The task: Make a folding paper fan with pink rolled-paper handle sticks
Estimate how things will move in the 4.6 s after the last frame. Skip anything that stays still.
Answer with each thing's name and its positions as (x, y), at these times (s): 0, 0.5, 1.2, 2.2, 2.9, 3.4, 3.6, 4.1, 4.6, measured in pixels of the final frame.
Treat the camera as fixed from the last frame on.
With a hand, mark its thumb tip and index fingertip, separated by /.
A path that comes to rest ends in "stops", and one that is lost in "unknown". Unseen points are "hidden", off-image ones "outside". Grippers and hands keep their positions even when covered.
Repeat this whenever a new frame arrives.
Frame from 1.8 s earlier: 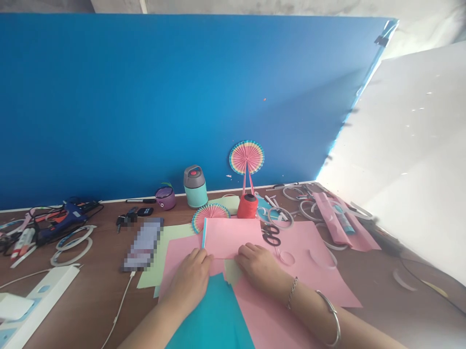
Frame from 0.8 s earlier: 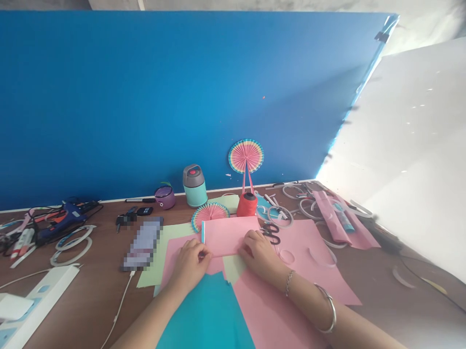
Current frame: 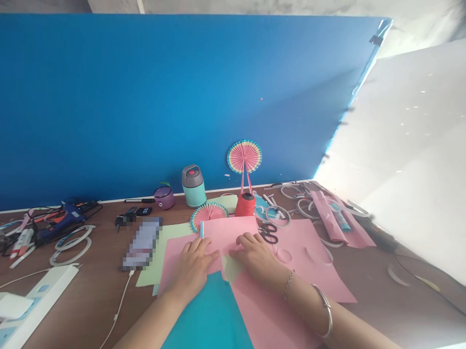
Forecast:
pink paper sheet with blue edge: (229, 236) (230, 236) (230, 236) (229, 236) (230, 237) (227, 224) (223, 233) (220, 218) (201, 206)
black-handled scissors: (266, 230) (266, 230) (266, 230) (266, 230) (266, 230) (266, 230) (266, 230) (261, 233) (268, 244)
left hand: (200, 259)/(220, 253) (196, 261)/(210, 257) (196, 266)/(209, 257) (194, 270)/(207, 262) (193, 266)/(203, 269) (205, 257)/(210, 256) (237, 235)/(238, 236) (215, 227)/(216, 224) (202, 222)/(204, 224)
right hand: (243, 256)/(233, 255) (264, 256)/(254, 260) (268, 268)/(256, 263) (272, 262)/(266, 268) (265, 249)/(263, 256) (258, 242)/(254, 246) (249, 249)/(245, 253) (272, 238)/(262, 232) (265, 238)/(264, 250)

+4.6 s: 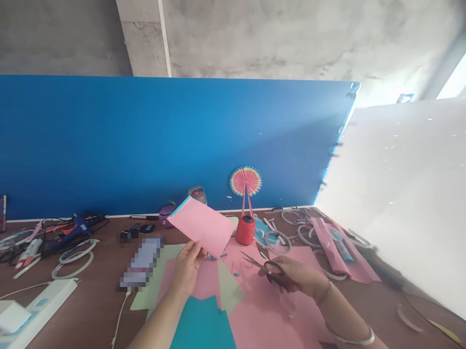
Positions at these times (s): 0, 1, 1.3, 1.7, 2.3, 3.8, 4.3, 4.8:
pink paper sheet with blue edge: (203, 226) (219, 235) (224, 238) (204, 224) (214, 237) stops
black-handled scissors: (267, 269) (274, 272) (272, 259) (253, 284) (239, 288) stops
right hand: (264, 264)/(263, 278) (277, 262)/(260, 286) (284, 256)/(264, 261) (258, 296)/(253, 299) (236, 302)/(236, 298) stops

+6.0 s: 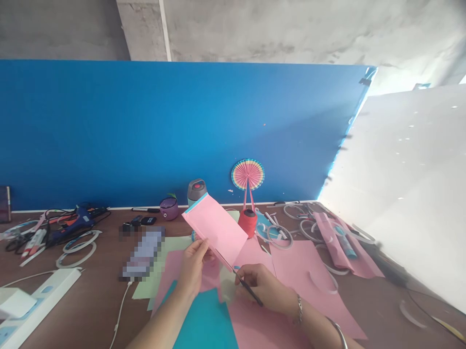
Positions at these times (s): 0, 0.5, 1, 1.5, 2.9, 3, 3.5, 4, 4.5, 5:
pink paper sheet with blue edge: (216, 230) (219, 230) (222, 233) (224, 235) (226, 235) (226, 235) (226, 237) (232, 242) (235, 243) (236, 244)
right hand: (239, 294)/(237, 289) (237, 293)/(237, 287) (238, 293)/(237, 287) (237, 293)/(234, 287) (239, 293)/(234, 286) (240, 292)/(234, 286) (245, 291)/(234, 286) stops

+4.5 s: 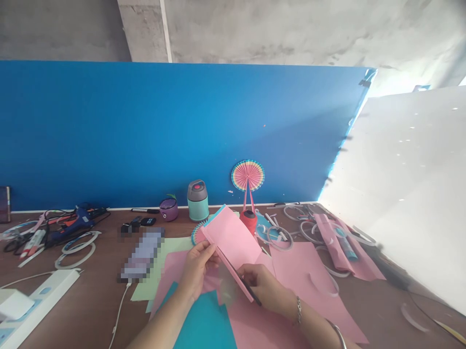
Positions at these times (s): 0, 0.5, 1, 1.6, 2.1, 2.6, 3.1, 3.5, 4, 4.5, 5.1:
pink paper sheet with blue edge: (234, 244) (235, 246) (238, 247) (239, 248) (241, 249) (243, 251) (245, 253) (247, 254) (247, 256) stops
left hand: (216, 244)/(216, 249) (216, 244)/(214, 250) (218, 245)/(218, 252) (217, 245)/(217, 249) (217, 244)/(216, 252) (221, 247)/(218, 256) (217, 244)/(217, 251) (219, 245)/(218, 252) (222, 248)/(221, 254) (225, 252)/(222, 258) (226, 254)/(223, 260)

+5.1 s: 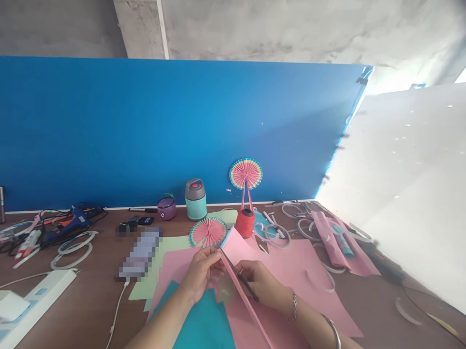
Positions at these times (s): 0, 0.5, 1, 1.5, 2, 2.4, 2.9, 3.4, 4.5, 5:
pink paper sheet with blue edge: (246, 256) (246, 256) (246, 256) (247, 256) (246, 264) (250, 267) (250, 272) (252, 271) (242, 251) (261, 256)
black-handled scissors: (239, 276) (239, 277) (240, 276) (241, 276) (255, 257) (261, 250) (270, 254) (278, 265) stops
narrow folded pink paper strip: (246, 302) (241, 304) (233, 303) (234, 304) (209, 302) (207, 309) stops
left hand: (224, 253)/(221, 258) (223, 253)/(221, 259) (224, 259)/(220, 263) (225, 260)/(221, 264) (200, 252)/(195, 254) (207, 259)/(221, 254) (206, 259)/(213, 262) (208, 262)/(215, 265) (203, 242)/(208, 249) (218, 272)/(233, 252)
right hand: (239, 287)/(233, 284) (234, 288)/(235, 285) (232, 285)/(237, 286) (232, 283)/(236, 286) (256, 266)/(257, 259) (269, 258)/(262, 248) (278, 259)/(275, 254) (265, 250)/(265, 250) (269, 258)/(264, 257) (285, 241)/(283, 238)

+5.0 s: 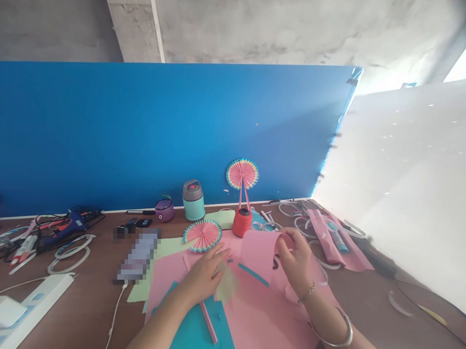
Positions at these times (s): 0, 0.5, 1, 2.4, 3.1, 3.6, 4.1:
pink paper sheet with blue edge: (258, 254) (254, 256) (251, 263) (240, 259) (226, 262) stops
left hand: (217, 272)/(231, 251) (219, 254)/(225, 250) (218, 205)/(222, 196) (222, 273)/(231, 267) (199, 279)/(200, 284) (196, 273)/(194, 279) (196, 273)/(192, 278)
right hand: (281, 239)/(279, 236) (282, 241)/(278, 238) (276, 243)/(272, 240) (264, 262)/(253, 257) (258, 276)/(255, 278) (259, 269)/(263, 277) (262, 272)/(263, 277)

